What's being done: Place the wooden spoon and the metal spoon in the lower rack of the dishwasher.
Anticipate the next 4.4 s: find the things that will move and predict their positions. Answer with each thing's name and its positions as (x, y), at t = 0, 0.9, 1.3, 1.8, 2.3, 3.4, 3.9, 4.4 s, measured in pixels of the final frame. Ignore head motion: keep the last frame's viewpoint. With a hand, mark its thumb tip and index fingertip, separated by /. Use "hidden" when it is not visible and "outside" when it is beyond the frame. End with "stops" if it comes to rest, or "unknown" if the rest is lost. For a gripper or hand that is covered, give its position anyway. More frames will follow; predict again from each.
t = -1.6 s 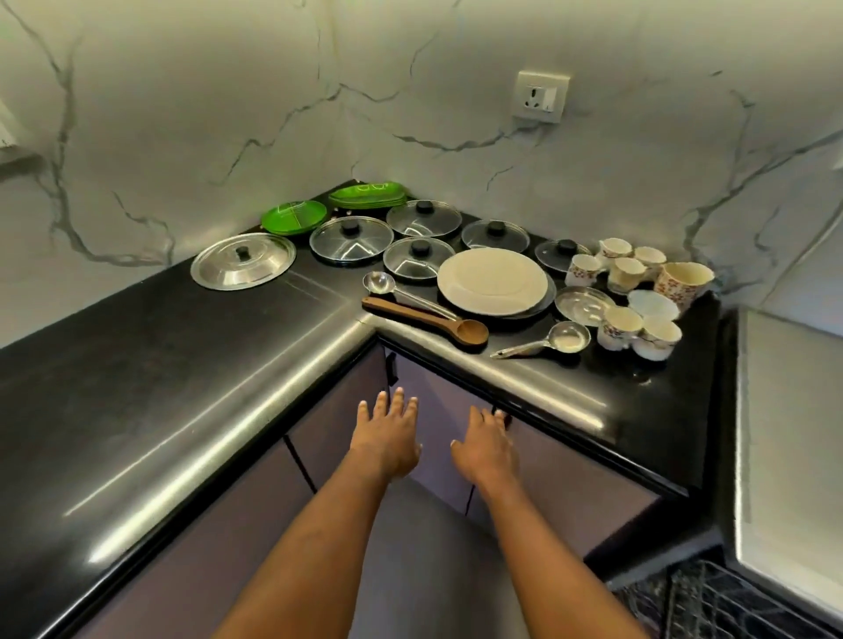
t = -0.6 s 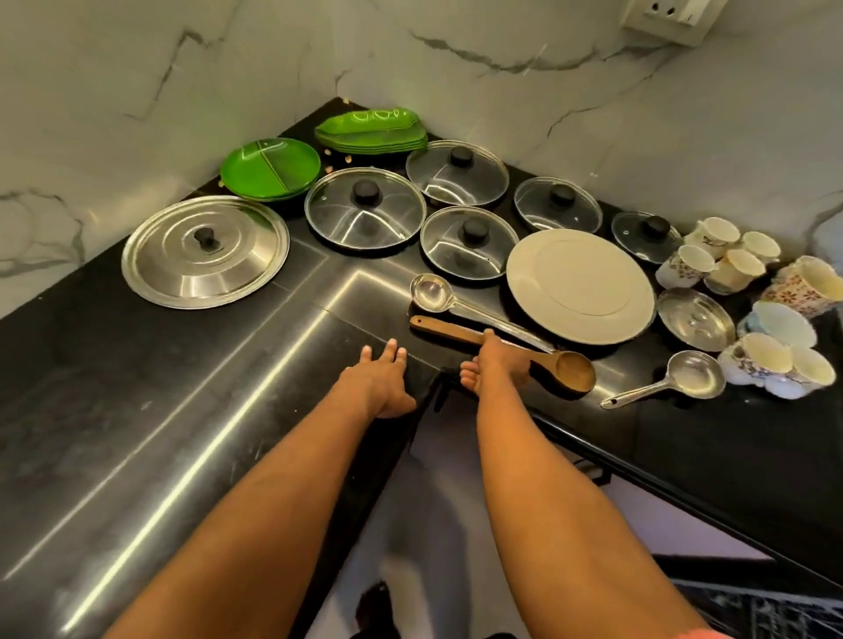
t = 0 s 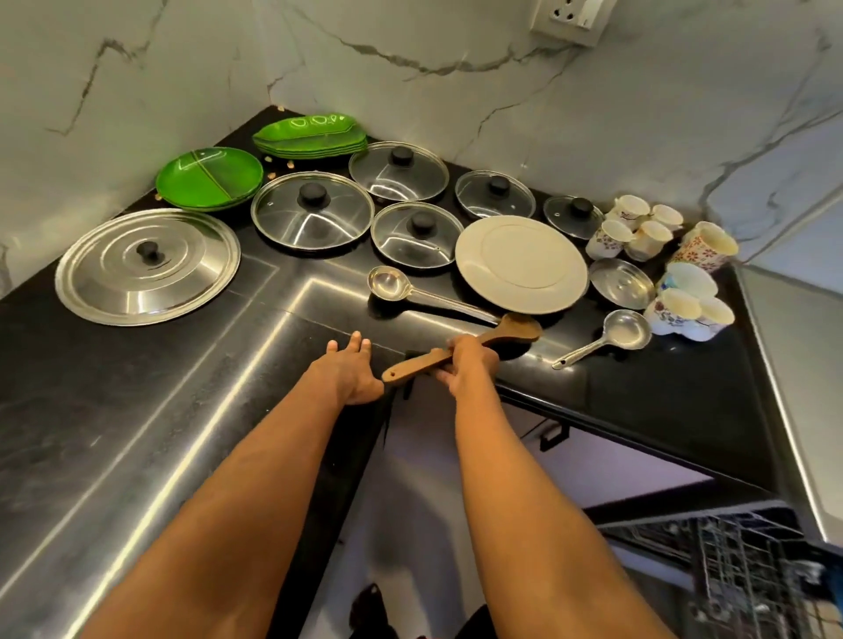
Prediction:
wooden spoon: (464, 347) (597, 486) (672, 629) outside outside outside outside outside
left hand: (375, 384)/(365, 337) (545, 549)/(517, 482) outside outside outside outside outside outside
right hand: (446, 346)/(449, 345) (583, 517)/(597, 513) outside outside outside outside outside outside

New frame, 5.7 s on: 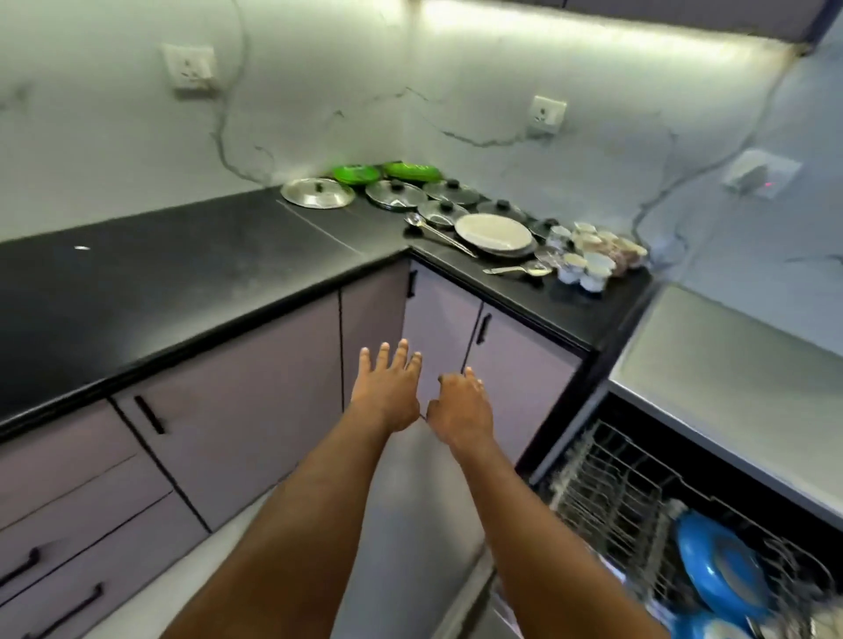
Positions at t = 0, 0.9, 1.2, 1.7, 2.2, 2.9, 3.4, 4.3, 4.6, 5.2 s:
long-handled steel ladle: (439, 233) (439, 233) (439, 233) (439, 233) (430, 229) (416, 253) (442, 281) (448, 427) (488, 537) outside
left hand: (414, 392)/(416, 344) (400, 288)/(400, 260) (393, 269)/(392, 245) (395, 258)/(386, 242) (391, 250)/(389, 243) (393, 257)/(387, 240) (420, 279)/(416, 260) (419, 415)/(414, 380) (442, 519)/(438, 470) outside
right hand: (439, 399)/(444, 376) (422, 289)/(432, 279) (418, 266)/(427, 256) (428, 239)/(432, 238) (434, 232)/(438, 235) (417, 252)/(419, 249) (443, 283)/(446, 281) (453, 415)/(454, 418) (490, 522)/(499, 527) outside

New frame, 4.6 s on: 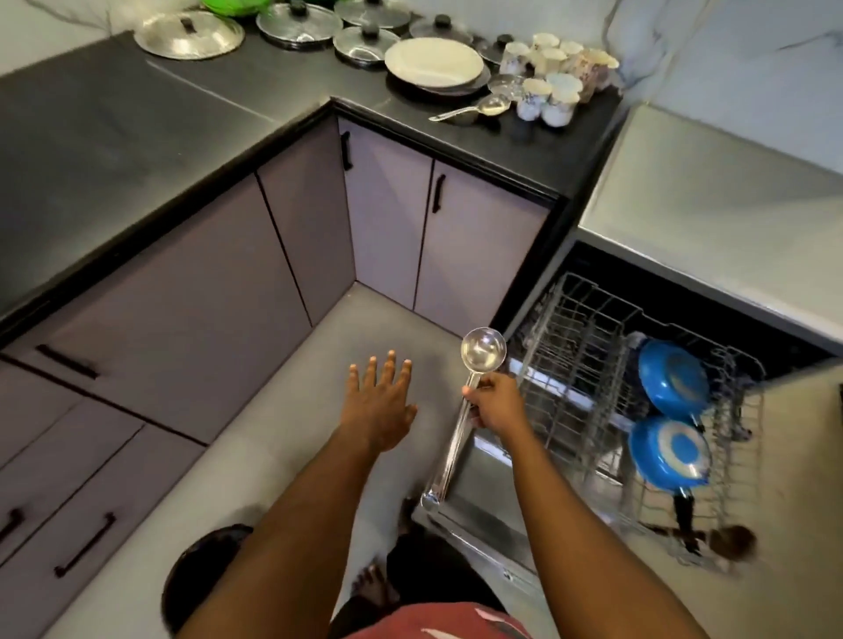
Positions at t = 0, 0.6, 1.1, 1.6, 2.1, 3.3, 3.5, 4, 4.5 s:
long-handled steel ladle: (465, 408) (714, 506) (837, 506) (777, 518) (742, 509) (727, 503) stops
left hand: (418, 401)/(406, 355) (664, 523)/(645, 472) (662, 562)/(643, 513) (656, 574)/(637, 522) (662, 574)/(638, 520) (494, 459)/(474, 408) (413, 415)/(393, 365) (342, 338)/(327, 298) (339, 229)/(332, 198)
right hand: (466, 392)/(475, 396) (715, 501)/(724, 503) (824, 502)/outside (766, 518)/(776, 516) (733, 537)/(732, 531) (531, 415)/(531, 380) (465, 380)/(466, 345) (384, 298)/(393, 272) (375, 205)/(388, 185)

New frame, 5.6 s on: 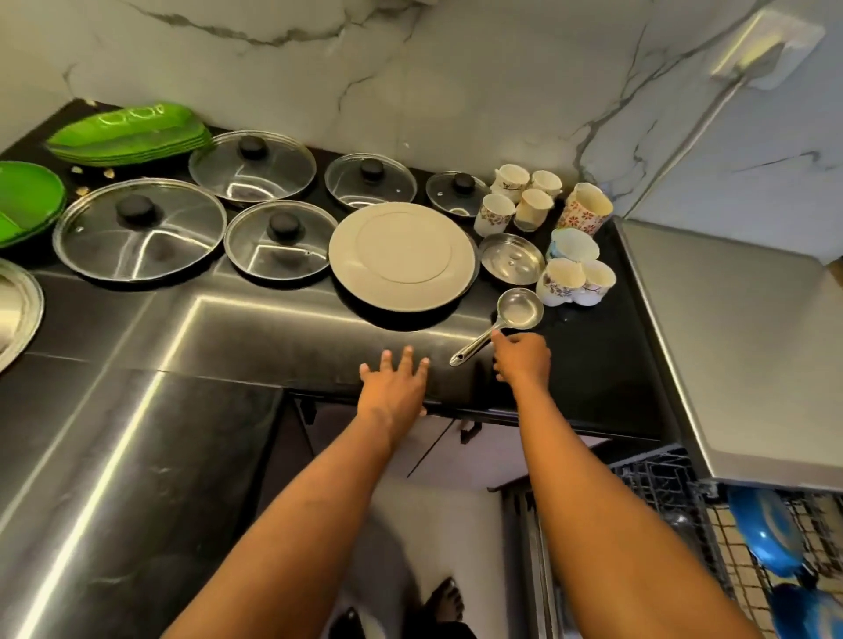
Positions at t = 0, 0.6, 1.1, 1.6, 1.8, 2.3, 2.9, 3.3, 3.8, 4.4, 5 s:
short steel ladle spoon: (501, 324) (498, 350) (559, 472) (617, 601) outside outside outside outside outside outside outside
left hand: (421, 404)/(422, 353) (422, 407)/(426, 355) (447, 453)/(441, 397) (515, 638)/(496, 564) outside outside outside outside outside outside outside
right hand: (492, 328)/(491, 354) (485, 354)/(490, 360) (544, 486)/(551, 483) (594, 618)/(607, 606) outside outside outside outside outside outside outside

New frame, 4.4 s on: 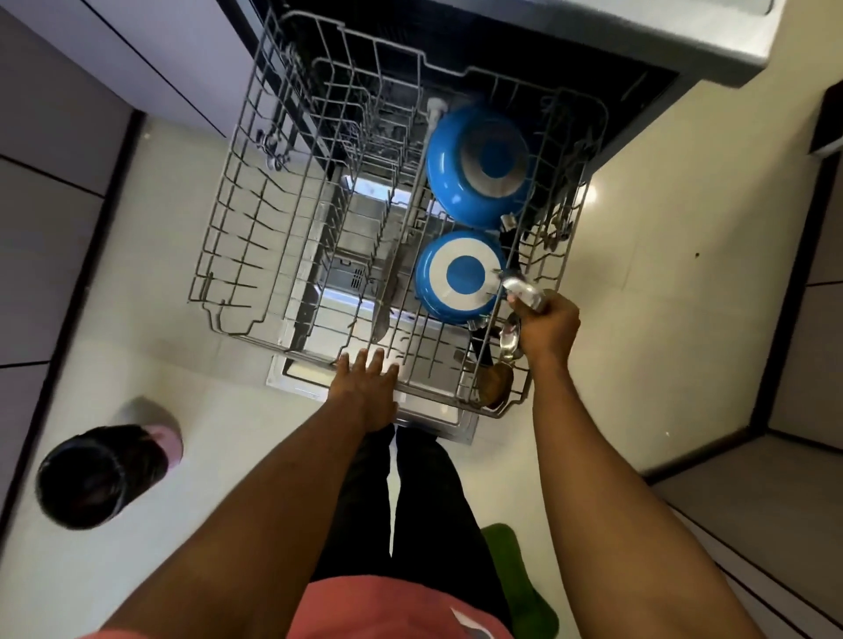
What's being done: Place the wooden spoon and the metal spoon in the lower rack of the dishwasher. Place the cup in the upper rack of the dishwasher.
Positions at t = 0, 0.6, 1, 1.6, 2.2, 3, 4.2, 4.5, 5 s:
left hand: (396, 398)/(394, 356) (418, 412)/(418, 369) (417, 413)/(417, 363) (388, 400)/(387, 347) (116, 392)/(99, 325) outside outside outside outside
right hand: (512, 302)/(518, 299) (527, 307)/(548, 288) (511, 315)/(530, 298) (449, 349)/(473, 309) (166, 360)/(177, 290) outside outside outside outside

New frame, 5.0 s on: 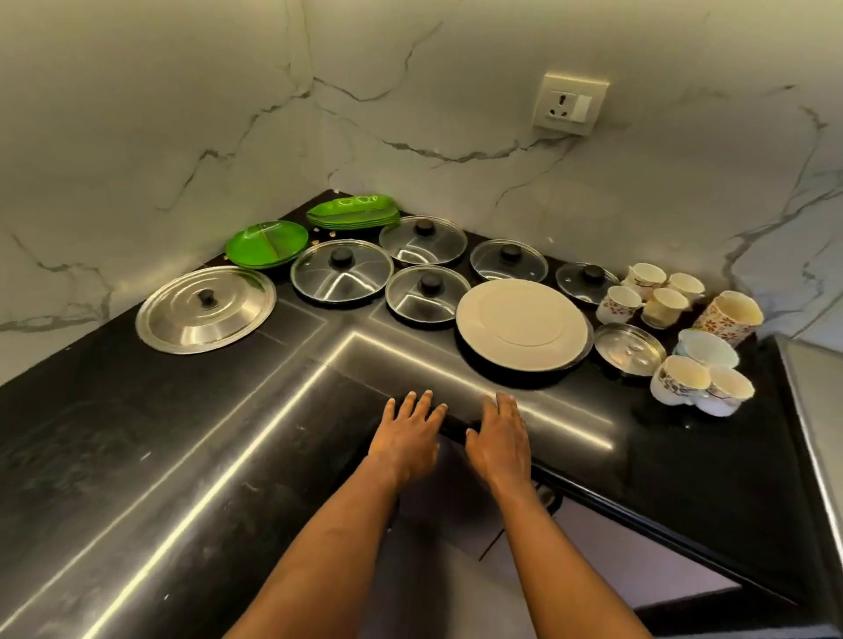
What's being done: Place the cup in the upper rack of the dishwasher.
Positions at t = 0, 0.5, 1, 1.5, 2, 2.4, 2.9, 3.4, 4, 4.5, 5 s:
white patterned teacup: (678, 381) (678, 381) (678, 381) (678, 381) (686, 384) (691, 402) (694, 463) outside outside outside outside
left hand: (435, 439)/(442, 397) (562, 388)/(582, 363) (639, 392)/(659, 370) (649, 393)/(654, 368) (626, 407)/(629, 375) (622, 425)/(620, 388) (615, 477)/(612, 430) (707, 623)/(702, 558) outside outside outside
right hand: (470, 427)/(488, 392) (594, 405)/(623, 386) (666, 414)/(707, 409) (656, 393)/(694, 405) (659, 383)/(704, 399) (663, 402)/(708, 421) (656, 460)/(720, 463) (751, 630)/outside outside outside outside

